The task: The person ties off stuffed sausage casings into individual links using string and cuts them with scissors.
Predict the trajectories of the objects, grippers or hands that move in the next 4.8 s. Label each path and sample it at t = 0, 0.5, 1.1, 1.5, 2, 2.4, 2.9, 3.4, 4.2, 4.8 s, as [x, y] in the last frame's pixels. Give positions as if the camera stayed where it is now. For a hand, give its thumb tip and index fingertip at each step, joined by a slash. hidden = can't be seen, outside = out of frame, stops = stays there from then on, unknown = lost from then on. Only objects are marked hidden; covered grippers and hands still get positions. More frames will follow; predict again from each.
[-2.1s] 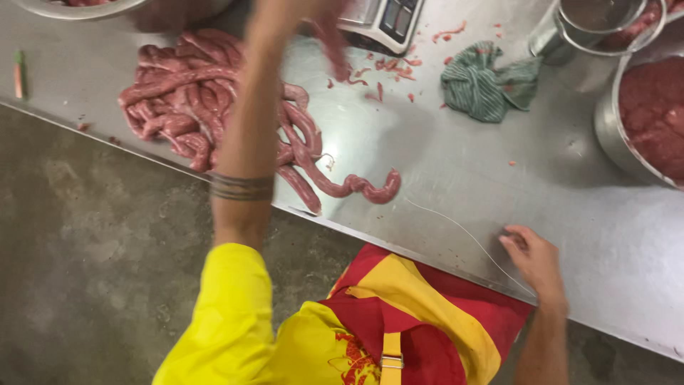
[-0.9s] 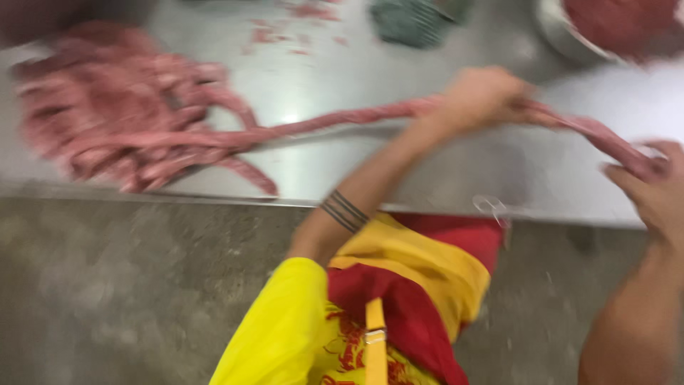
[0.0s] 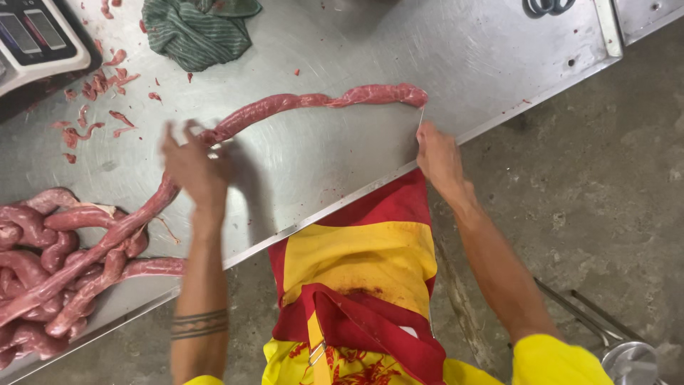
long stuffed sausage casing: [219, 133] [211, 139] [182, 165] [177, 157] [193, 156] [192, 154] [179, 167] [169, 199] [245, 204] [260, 188]
white string: [421, 120] [409, 190] [396, 197] [428, 179] [355, 184] [409, 183] [404, 171] [413, 139] [402, 117] [402, 117]
left hand: [229, 147]/[210, 128] [390, 187]/[398, 182] [366, 166]/[366, 170] [356, 170]/[354, 169] [361, 183]/[356, 167] [358, 174]/[353, 177] [236, 156]/[206, 141] [169, 207]/[167, 218] [253, 202]/[247, 197] [285, 168]/[264, 147]
right hand: [420, 138]/[418, 132] [416, 209]/[403, 200] [417, 227]/[406, 221] [451, 195]/[448, 197] [377, 195]/[368, 183] [434, 194]/[432, 195] [441, 158]/[444, 148] [383, 125]/[376, 119] [243, 176]/[229, 147] [297, 146]/[286, 110]

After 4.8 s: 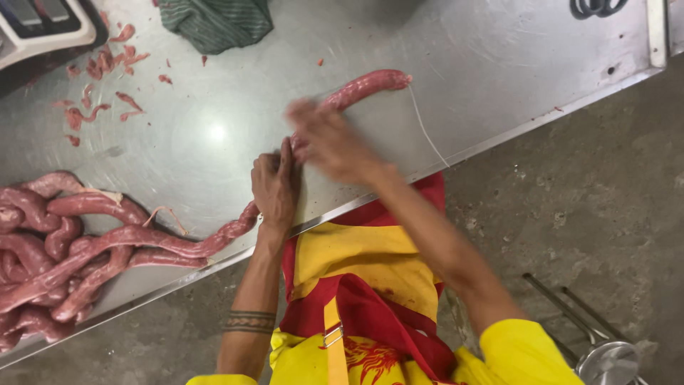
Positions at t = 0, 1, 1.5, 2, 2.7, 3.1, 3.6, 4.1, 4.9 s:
long stuffed sausage casing: [273, 184] [245, 196] stops
small pricking pin: hidden hidden hidden hidden outside [173, 66] [209, 140] [274, 136] [364, 113]
left hand: [300, 164]/[280, 141] [261, 12]/outside outside outside outside [204, 90]/[202, 88] [235, 153]/[216, 129] [292, 144]/[289, 128] [356, 122]/[362, 132]
right hand: [315, 142]/[306, 102] [434, 74]/[435, 53] [432, 74]/[437, 55] [435, 70]/[438, 51] [444, 81]/[448, 60] [369, 92]/[370, 75] [251, 134]/[248, 131] [303, 146]/[301, 141] [381, 136]/[373, 120]

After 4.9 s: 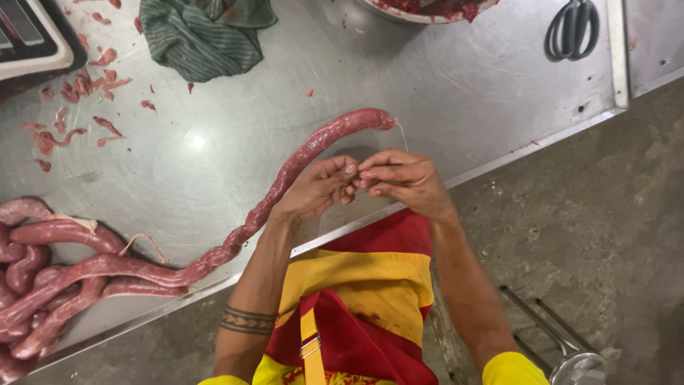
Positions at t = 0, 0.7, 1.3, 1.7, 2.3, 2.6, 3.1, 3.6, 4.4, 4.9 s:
long stuffed sausage casing: [251, 225] [246, 220] [240, 246] [245, 249] [247, 237] [241, 238] [252, 206] [243, 212] [245, 213] [247, 205]
white string: [404, 139] [404, 139] [404, 139] [404, 139] [404, 139] [404, 139] [403, 142] [471, 195] [396, 179] [417, 221]
small pricking pin: [359, 174] [357, 110] outside hidden hidden hidden outside hidden hidden hidden
left hand: [350, 167]/[355, 176] [349, 134]/[342, 114] [369, 145]/[368, 112] [298, 200]/[266, 175] [251, 249]/[239, 242] [241, 256]/[230, 249] [379, 131]/[381, 113] [387, 115]/[386, 84] [359, 111]/[360, 96] [351, 134]/[371, 129]
right hand: [374, 186]/[367, 170] [367, 110]/[366, 112] [175, 3]/[202, 15] outside [268, 200]/[250, 166] [354, 135]/[352, 98] [406, 138]/[429, 103] [542, 268]/[543, 252] [399, 202]/[414, 170] [471, 298]/[466, 293]

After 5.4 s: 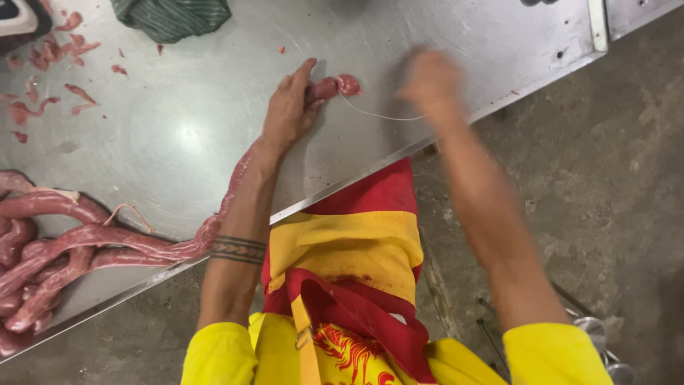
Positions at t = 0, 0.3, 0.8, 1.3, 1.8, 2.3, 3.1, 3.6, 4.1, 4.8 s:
long stuffed sausage casing: [227, 200] [226, 204] [223, 198] [229, 209] [229, 211] [230, 207] [228, 190] [227, 209] [223, 214] [230, 211]
white string: [393, 118] [359, 157] [400, 201] [408, 111] [399, 206] [394, 170] [408, 174] [416, 95] [397, 192] [377, 104]
left hand: [316, 105]/[313, 61] [311, 93]/[307, 78] [313, 112]/[334, 104] [307, 126]/[296, 84] [304, 120]/[307, 97] [313, 132]/[327, 119] [303, 96]/[312, 85] [290, 119]/[282, 75] [281, 118]/[276, 98] [290, 139]/[289, 105]
right hand: [397, 88]/[417, 57] [381, 200]/[393, 171] [483, 284]/[476, 277] [439, 89]/[450, 65] [474, 290]/[463, 281] [459, 243]/[463, 229] [489, 275]/[479, 259] [472, 74]/[484, 53] [470, 252]/[462, 242] [385, 70]/[411, 35]

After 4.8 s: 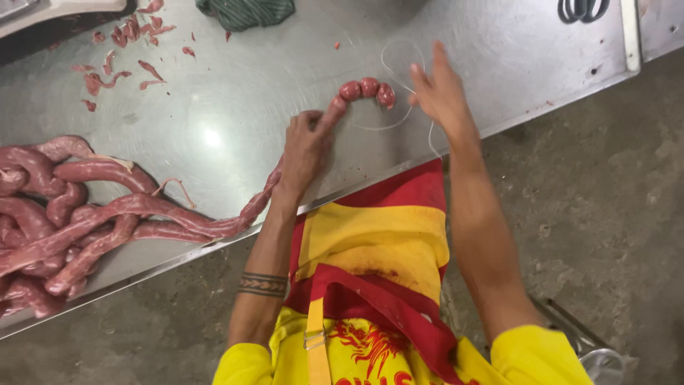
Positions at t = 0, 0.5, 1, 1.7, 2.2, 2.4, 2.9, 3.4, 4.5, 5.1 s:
long stuffed sausage casing: [262, 198] [249, 197] [249, 206] [249, 205] [252, 210] [252, 199] [259, 197] [263, 157] [258, 163] [259, 168]
white string: [406, 112] [470, 163] [395, 180] [435, 148] [368, 211] [412, 250] [422, 145] [428, 201] [425, 209] [382, 142]
left hand: [325, 135]/[331, 102] [314, 139]/[332, 113] [307, 141]/[297, 120] [306, 161]/[306, 126] [300, 152]/[290, 144] [316, 154]/[317, 147] [305, 151]/[299, 148] [327, 108]/[322, 111] [323, 136]/[322, 138] [304, 114]/[300, 113]
right hand: [417, 82]/[441, 55] [612, 228]/[626, 203] [336, 203]/[322, 163] [541, 153]/[546, 136] [418, 261]/[408, 234] [502, 299]/[491, 289] [361, 104]/[370, 72] [514, 280]/[507, 276] [530, 284]/[522, 271] [380, 88]/[382, 90]

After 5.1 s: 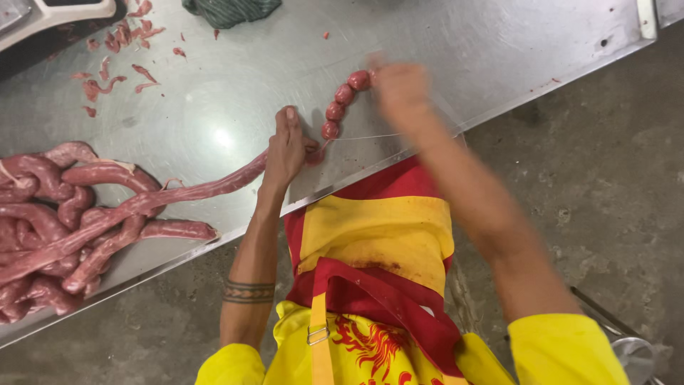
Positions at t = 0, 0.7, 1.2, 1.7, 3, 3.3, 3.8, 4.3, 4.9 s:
long stuffed sausage casing: [254, 168] [257, 168] [255, 174] [253, 175] [256, 177] [252, 177] [237, 181] [215, 189] [267, 125]
white string: [379, 136] [376, 255] [402, 196] [395, 180] [423, 124] [412, 197] [430, 196] [356, 163] [356, 163]
left hand: [296, 112]/[294, 111] [325, 133]/[310, 104] [319, 124]/[316, 104] [321, 133]/[316, 100] [284, 120]/[304, 125] [312, 146]/[293, 129] [292, 158]/[275, 126] [128, 232]/[120, 218] [251, 114]/[231, 86]
right hand: [376, 79]/[379, 81] [425, 332]/[412, 319] [334, 158]/[334, 157] [329, 142]/[334, 128] [333, 126]/[331, 122] [497, 250]/[489, 233] [532, 232]/[521, 226] [356, 94]/[371, 63] [494, 63]/[507, 43]

